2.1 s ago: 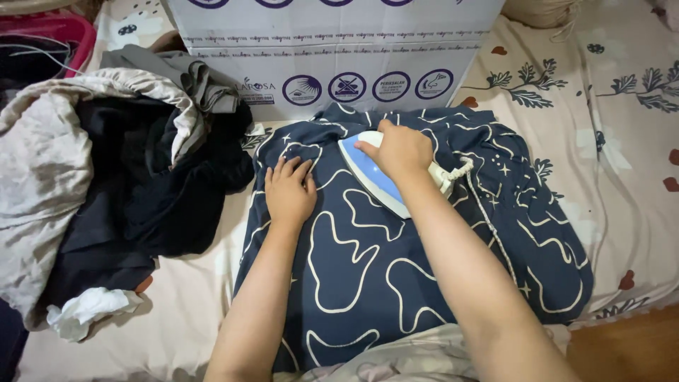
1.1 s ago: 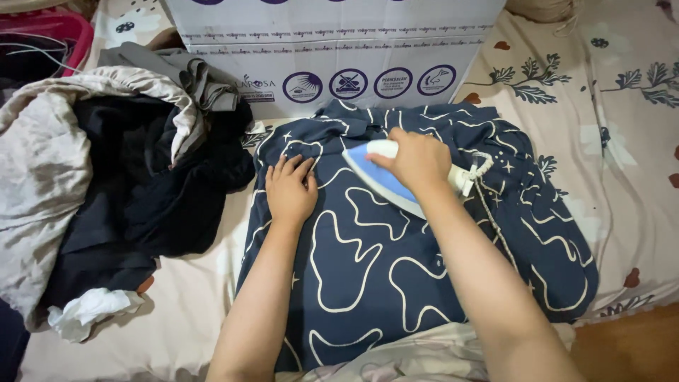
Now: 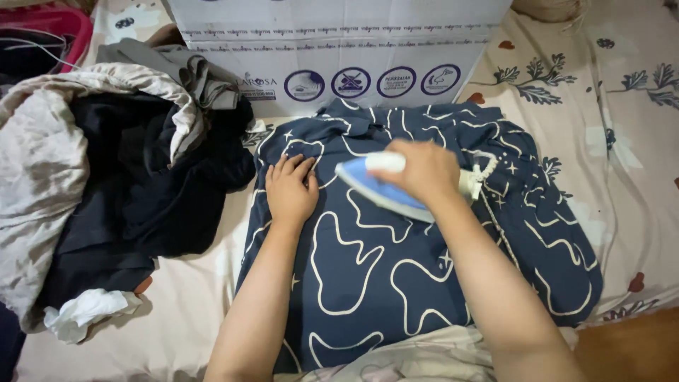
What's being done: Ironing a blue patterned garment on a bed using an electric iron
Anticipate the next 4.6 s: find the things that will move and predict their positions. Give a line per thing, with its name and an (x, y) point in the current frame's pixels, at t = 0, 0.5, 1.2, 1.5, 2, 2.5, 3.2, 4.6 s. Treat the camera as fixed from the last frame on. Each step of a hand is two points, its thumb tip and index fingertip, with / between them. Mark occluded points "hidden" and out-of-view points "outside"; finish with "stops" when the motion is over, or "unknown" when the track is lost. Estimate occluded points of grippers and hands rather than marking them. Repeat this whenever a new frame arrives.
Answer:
blue and white electric iron: (404, 186) (404, 191) (407, 183) (403, 171) (402, 174) (411, 182) (409, 181) (408, 175)
right hand: (373, 176)/(391, 158) (377, 188)/(387, 165) (372, 175)/(387, 156) (369, 153)/(387, 140) (367, 158)/(385, 146) (381, 174)/(390, 154) (376, 170)/(388, 152) (373, 160)/(392, 145)

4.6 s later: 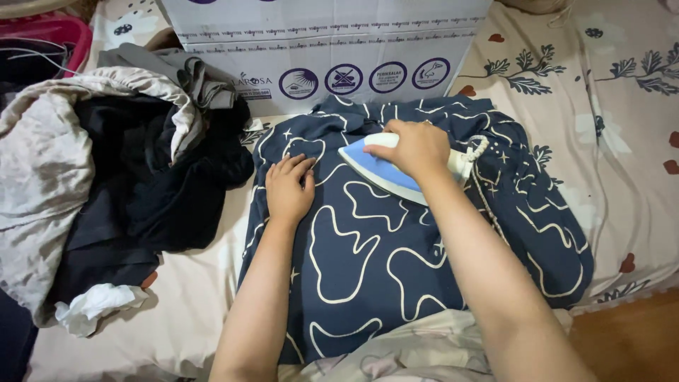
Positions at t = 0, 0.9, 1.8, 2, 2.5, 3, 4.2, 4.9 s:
blue and white electric iron: (402, 168) (406, 174) (405, 180) (405, 180) (404, 181) (405, 182) (404, 173) (404, 173)
right hand: (368, 154)/(387, 140) (366, 181)/(383, 159) (359, 194)/(374, 175) (359, 195)/(374, 176) (359, 196)/(373, 178) (359, 197)/(372, 178) (370, 159)/(387, 150) (377, 141)/(391, 147)

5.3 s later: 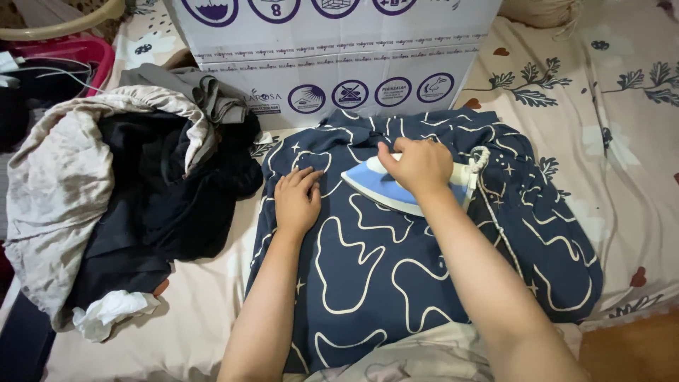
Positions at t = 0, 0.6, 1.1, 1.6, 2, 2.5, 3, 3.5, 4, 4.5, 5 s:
blue and white electric iron: (411, 186) (412, 182) (408, 183) (326, 235) (291, 239) (313, 213) (321, 211) (314, 217) (348, 189) (308, 228) (367, 187)
left hand: (317, 186)/(322, 174) (317, 186)/(322, 174) (387, 214)/(391, 194) (338, 221)/(328, 196) (301, 223)/(298, 193) (326, 197)/(322, 172) (339, 194)/(336, 169) (328, 198)/(322, 175) (365, 173)/(359, 152) (316, 209)/(307, 186) (388, 173)/(382, 151)
right hand: (382, 149)/(398, 157) (444, 189)/(463, 171) (434, 195)/(466, 169) (374, 381)/(344, 334) (393, 176)/(395, 158) (398, 179)/(398, 167) (399, 180)/(398, 169) (405, 176)/(406, 161) (453, 156)/(448, 149) (470, 154)/(467, 145) (435, 179)/(442, 159)

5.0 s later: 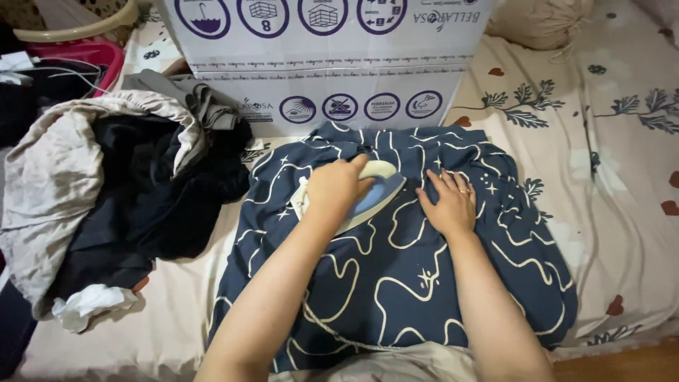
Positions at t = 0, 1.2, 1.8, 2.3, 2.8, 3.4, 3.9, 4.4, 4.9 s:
blue and white electric iron: (349, 195) (308, 230) (297, 247) (308, 224) (352, 198) (319, 211) (340, 210) (297, 235) (346, 203)
left hand: (368, 182)/(364, 161) (320, 211)/(314, 189) (309, 234)/(299, 208) (328, 202)/(318, 185) (368, 179)/(359, 158) (326, 194)/(318, 172) (355, 192)/(359, 158) (314, 214)/(322, 182) (364, 185)/(367, 156)
right hand: (420, 191)/(428, 172) (426, 189)/(430, 176) (429, 189)/(430, 178) (429, 188)/(430, 177) (427, 175)/(425, 160) (416, 184)/(417, 169) stops

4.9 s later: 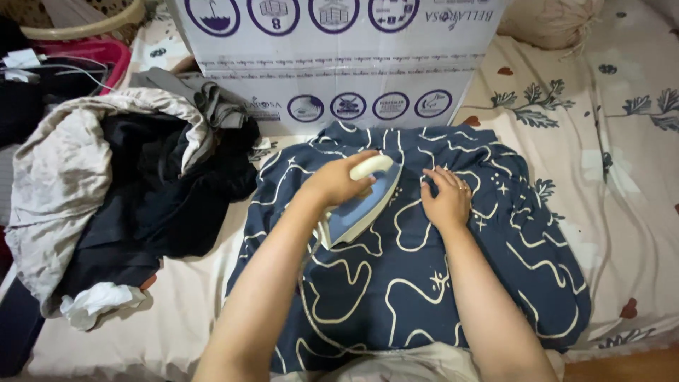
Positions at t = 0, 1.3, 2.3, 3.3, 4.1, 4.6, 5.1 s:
blue and white electric iron: (356, 201) (353, 199) (352, 199) (354, 201) (315, 214) (328, 215) (338, 211)
left hand: (375, 183)/(377, 153) (366, 178)/(363, 148) (364, 177)/(359, 148) (365, 189)/(370, 153) (326, 209)/(344, 175) (336, 207)/(349, 171) (345, 198)/(352, 168)

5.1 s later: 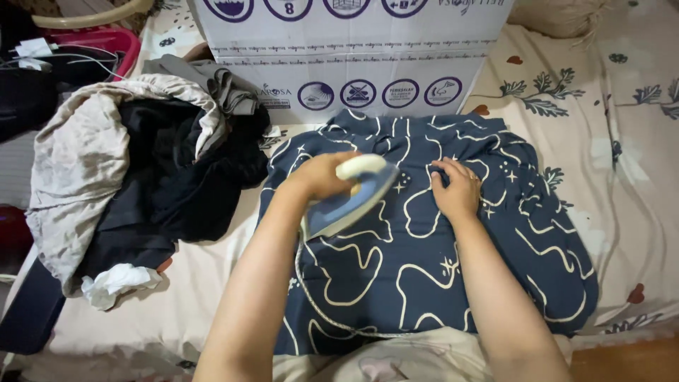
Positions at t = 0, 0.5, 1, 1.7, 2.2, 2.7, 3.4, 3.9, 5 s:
left hand: (354, 185)/(361, 155) (362, 190)/(370, 159) (364, 175)/(362, 149) (359, 174)/(357, 147) (359, 173)/(357, 146) (359, 174)/(356, 147) (360, 174)/(351, 154) (358, 173)/(351, 151) (348, 185)/(352, 158)
right hand: (434, 175)/(433, 163) (435, 175)/(434, 164) (434, 175)/(434, 164) (435, 176)/(434, 165) (435, 176)/(434, 165) (436, 176)/(434, 165) (436, 176)/(434, 165) (435, 176)/(434, 166) (456, 164)/(459, 157)

